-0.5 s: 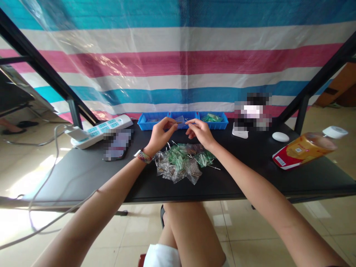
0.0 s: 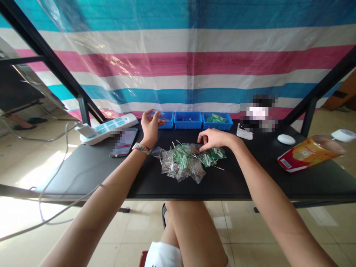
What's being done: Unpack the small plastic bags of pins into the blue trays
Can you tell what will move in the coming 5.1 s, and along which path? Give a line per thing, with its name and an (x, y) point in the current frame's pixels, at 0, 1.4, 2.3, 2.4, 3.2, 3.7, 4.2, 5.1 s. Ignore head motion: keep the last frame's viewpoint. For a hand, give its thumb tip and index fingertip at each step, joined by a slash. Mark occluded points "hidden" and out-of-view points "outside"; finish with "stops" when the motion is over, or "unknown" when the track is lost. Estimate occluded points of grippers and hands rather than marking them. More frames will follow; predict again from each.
small clear bag of metal pins: (197, 148) (184, 133) (162, 114) (161, 117) hidden hidden hidden hidden
small clear bag of metal pins: hidden hidden hidden (194, 148) (189, 131) (186, 132) (184, 131) (161, 121)
left hand: (159, 111)/(153, 111) (184, 128)/(185, 122) (165, 114)/(164, 114) (162, 113)/(159, 111) (183, 132)/(190, 124) (186, 131)/(186, 135) (178, 130)/(188, 122) (157, 112)/(150, 107)
right hand: (200, 151)/(199, 145) (185, 130)/(189, 131) (189, 141)/(188, 140) (193, 150)/(192, 143) (192, 129)/(196, 126) (186, 128)/(186, 129) (187, 128)/(188, 130) (191, 151)/(189, 145)

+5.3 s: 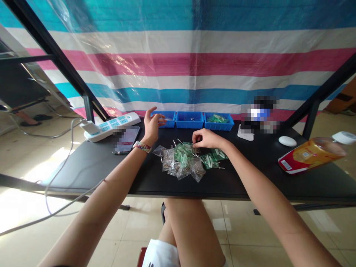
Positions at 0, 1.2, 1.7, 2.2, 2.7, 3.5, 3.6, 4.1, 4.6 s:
small clear bag of metal pins: (196, 147) (189, 131) (187, 122) (165, 119) hidden hidden hidden hidden hidden
small bag of green pins: hidden hidden hidden hidden (190, 146) (195, 131) (196, 128) (189, 127) (190, 123)
left hand: (161, 114)/(157, 107) (188, 128)/(187, 131) (183, 122)/(184, 122) (161, 111)/(161, 113) (160, 116)/(160, 111) (184, 136)/(196, 128) (188, 136)/(197, 128) (185, 124)/(187, 115) (188, 126)/(184, 128)
right hand: (194, 147)/(195, 144) (190, 127)/(192, 129) (193, 121)/(191, 128) (189, 144)/(187, 141) (192, 142)/(189, 138) (196, 126)/(197, 125) (197, 124)/(198, 124) (190, 128)/(192, 127) (194, 121)/(192, 124)

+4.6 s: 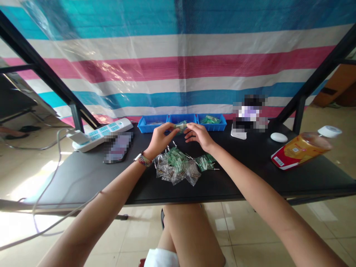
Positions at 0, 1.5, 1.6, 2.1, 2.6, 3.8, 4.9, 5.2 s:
small bag of green pins: (181, 127) (209, 121) (209, 121) hidden hidden hidden hidden hidden
thin metal pin: hidden hidden (174, 144) (179, 143) (179, 135) (180, 130) (180, 131) (189, 122)
left hand: (179, 131)/(176, 133) (176, 135)/(178, 135) (174, 140)/(178, 141) (174, 143)/(176, 143) (180, 134)/(178, 131) (178, 129)/(175, 135) (177, 129)/(176, 134) (174, 140)/(177, 141)
right hand: (185, 125)/(184, 128) (192, 133)/(189, 135) (186, 138)/(182, 141) (185, 141)/(180, 144) (181, 137)/(180, 138) (183, 131)/(186, 130) (184, 132)/(186, 131) (194, 123)/(192, 120)

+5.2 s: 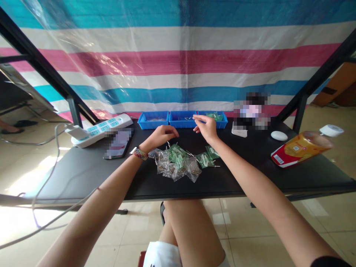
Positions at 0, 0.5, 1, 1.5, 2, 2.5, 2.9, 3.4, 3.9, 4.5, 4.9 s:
thin metal pin: hidden (178, 143) (183, 131) (182, 129) (182, 127) (182, 127) (182, 127) (185, 120) hidden hidden hidden
thin metal pin: hidden hidden hidden hidden hidden hidden hidden hidden (169, 145) (178, 130) (180, 127)
left hand: (175, 136)/(178, 138) (179, 144)/(178, 143) (182, 137)/(182, 134) (184, 129)/(178, 128) (181, 127)/(179, 130) (180, 125)/(178, 130) (179, 127)/(176, 132) (174, 126)/(173, 133) (169, 141)/(166, 142) (181, 129)/(177, 132) (181, 126)/(179, 128)
right hand: (195, 119)/(193, 116) (194, 123)/(191, 124) (185, 132)/(182, 131) (182, 132)/(182, 132) (185, 125)/(187, 129) (185, 122)/(187, 128) (184, 124)/(186, 127) (190, 120)/(190, 121) (192, 125)/(188, 126) (179, 132)/(179, 130) (181, 129)/(183, 127)

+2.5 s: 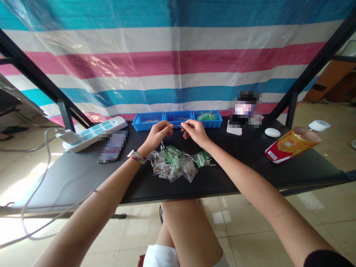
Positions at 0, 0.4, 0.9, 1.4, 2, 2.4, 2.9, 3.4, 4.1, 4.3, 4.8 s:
thin metal pin: (177, 128) (177, 128) (180, 120) hidden hidden hidden hidden hidden hidden hidden hidden
thin metal pin: hidden hidden hidden (165, 146) (174, 130) (175, 127) (176, 127) (176, 127) (176, 126) (180, 117) hidden
left hand: (175, 125)/(173, 131) (174, 127)/(172, 132) (169, 127)/(168, 134) (165, 142)/(162, 143) (176, 129)/(172, 132) (176, 127)/(174, 128) (175, 127)/(172, 133) (175, 126)/(171, 130) (173, 126)/(171, 132) (170, 131)/(171, 133) (164, 147)/(168, 147)
right hand: (180, 123)/(182, 128) (179, 124)/(181, 127) (185, 121)/(185, 121) (188, 125)/(183, 126) (174, 133)/(174, 130) (176, 129)/(178, 128) (178, 127)/(180, 126) (179, 122)/(182, 128) (180, 124)/(183, 125) (186, 121)/(184, 119) (186, 127)/(182, 129)

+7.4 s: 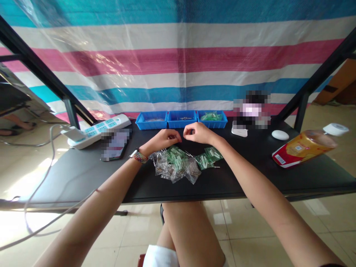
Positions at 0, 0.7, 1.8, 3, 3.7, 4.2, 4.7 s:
thin metal pin: hidden (182, 144) (180, 128) (184, 118) hidden hidden hidden
thin metal pin: hidden hidden (192, 145) (192, 145) (181, 130) (180, 127) (180, 127)
left hand: (180, 140)/(181, 143) (180, 141)/(181, 143) (179, 129)/(175, 129) (178, 134)/(178, 136) (179, 133)/(178, 132) (177, 126)/(174, 131) (177, 128)/(174, 133)
right hand: (187, 137)/(185, 139) (187, 147)/(185, 147) (181, 126)/(184, 130) (190, 140)/(191, 137) (183, 132)/(183, 131) (181, 127)/(185, 128) (181, 127)/(185, 127)

